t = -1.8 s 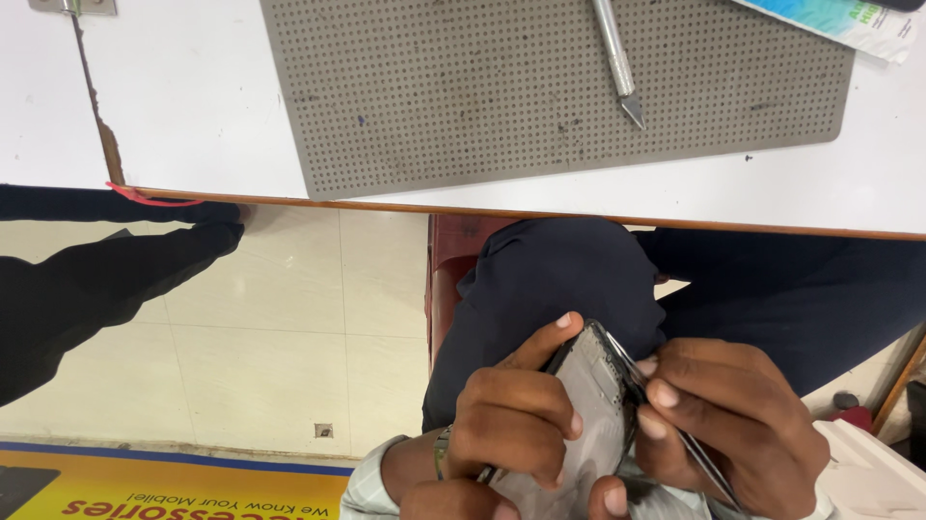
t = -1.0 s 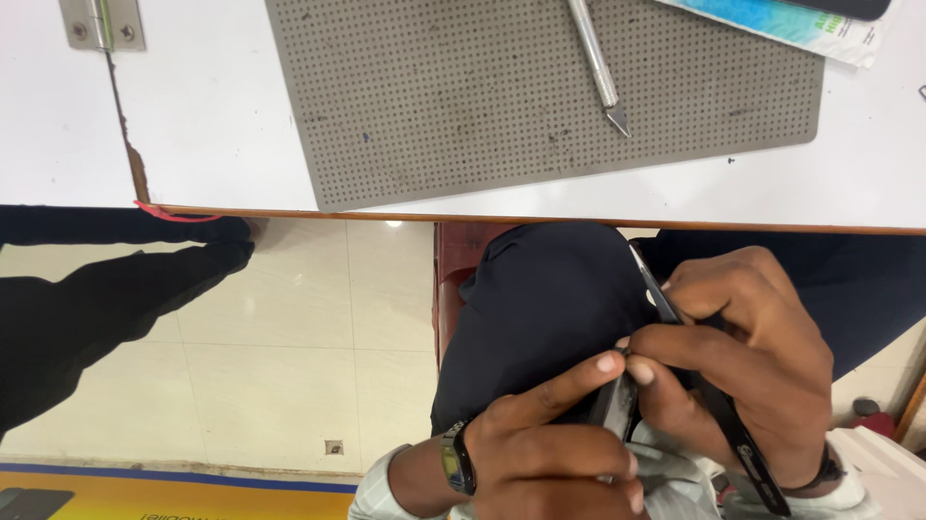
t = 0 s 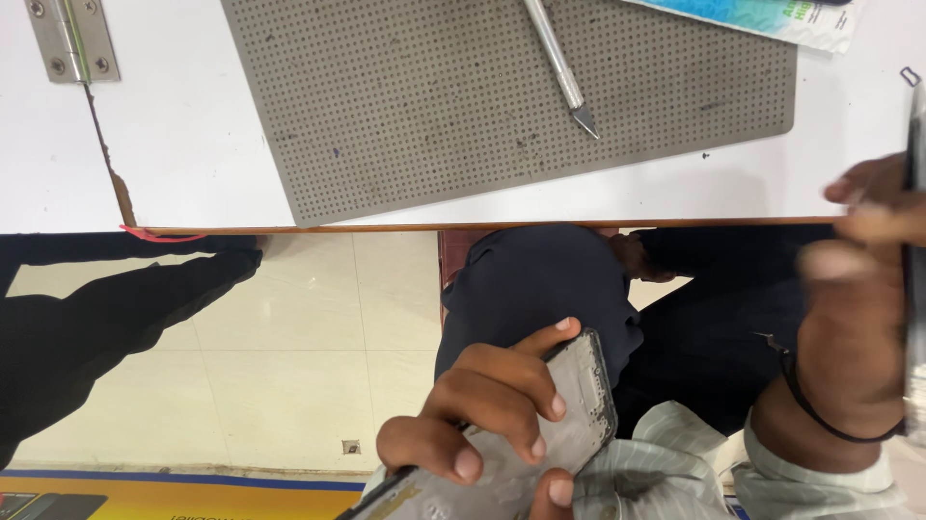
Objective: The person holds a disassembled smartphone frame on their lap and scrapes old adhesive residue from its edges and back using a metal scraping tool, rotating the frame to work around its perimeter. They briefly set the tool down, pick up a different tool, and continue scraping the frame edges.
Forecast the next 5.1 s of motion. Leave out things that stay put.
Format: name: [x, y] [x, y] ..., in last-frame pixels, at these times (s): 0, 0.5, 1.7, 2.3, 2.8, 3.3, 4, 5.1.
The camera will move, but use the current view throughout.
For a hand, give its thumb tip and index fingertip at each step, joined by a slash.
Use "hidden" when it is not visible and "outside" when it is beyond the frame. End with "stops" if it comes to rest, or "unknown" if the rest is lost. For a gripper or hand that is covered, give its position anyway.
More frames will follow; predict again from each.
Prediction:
smartphone frame: [499, 465] [505, 467] [571, 443] [566, 443] [574, 445] [574, 448] [515, 444] [516, 449]
black tweezers: [916, 246] [687, 352] [693, 413] [668, 394] [691, 417] [679, 422] [687, 414] [682, 415]
left hand: [567, 452]/[466, 440] [570, 452]/[477, 447] [536, 461]/[532, 472] [560, 470]/[523, 484] [516, 468]/[525, 474] [537, 480]/[544, 475] [604, 451]/[460, 429] [584, 448]/[460, 433]
right hand: [826, 255]/[813, 249] [602, 335]/[608, 307] [633, 372]/[674, 357] [611, 362]/[638, 337] [635, 386]/[669, 367] [619, 391]/[655, 371] [623, 375]/[660, 357] [611, 368]/[647, 352]

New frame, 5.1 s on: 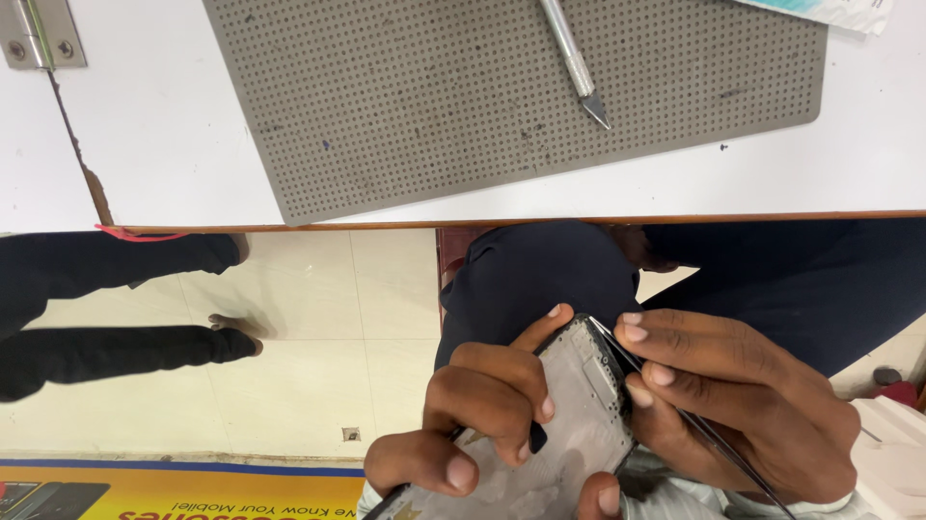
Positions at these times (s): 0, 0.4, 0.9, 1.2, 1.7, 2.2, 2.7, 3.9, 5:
smartphone frame: [521, 459] [489, 465] [414, 452] [410, 452] [441, 475] [434, 467] [463, 476] [568, 454] [444, 470]
black tweezers: [694, 420] [713, 396] [742, 397] [734, 398] [691, 437] [739, 365] [699, 428] [705, 413] [720, 425]
left hand: [592, 457]/[463, 444] [585, 455]/[470, 436] [509, 437]/[439, 393] [521, 433]/[439, 387] [574, 448]/[455, 416] [563, 442]/[447, 405] [577, 440]/[462, 416] [588, 453]/[493, 461] [460, 453]/[436, 451]
right hand: [619, 369]/[657, 354] [641, 359]/[669, 339] [662, 375]/[686, 344] [646, 367]/[675, 347] [634, 416]/[651, 383] [679, 349]/[701, 329] [626, 395]/[664, 373] [627, 376]/[662, 360] [627, 362]/[652, 337]

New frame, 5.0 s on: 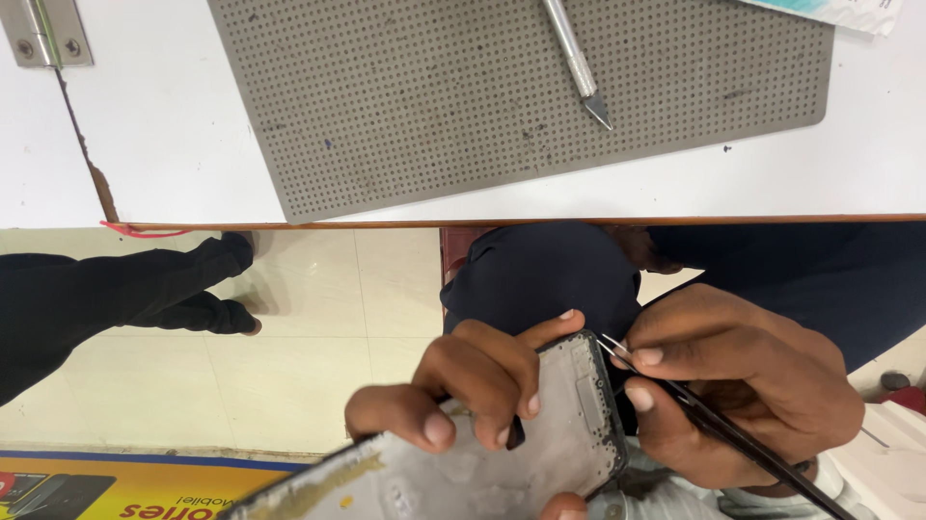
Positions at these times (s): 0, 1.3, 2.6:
smartphone frame: [441, 469] [498, 469] [406, 447]
black tweezers: [721, 429] [706, 412] [718, 367]
left hand: [458, 453]/[434, 451] [583, 470]/[461, 435] [431, 355]/[455, 390]
right hand: [627, 364]/[652, 340] [617, 365]/[637, 336] [605, 350]/[612, 320]

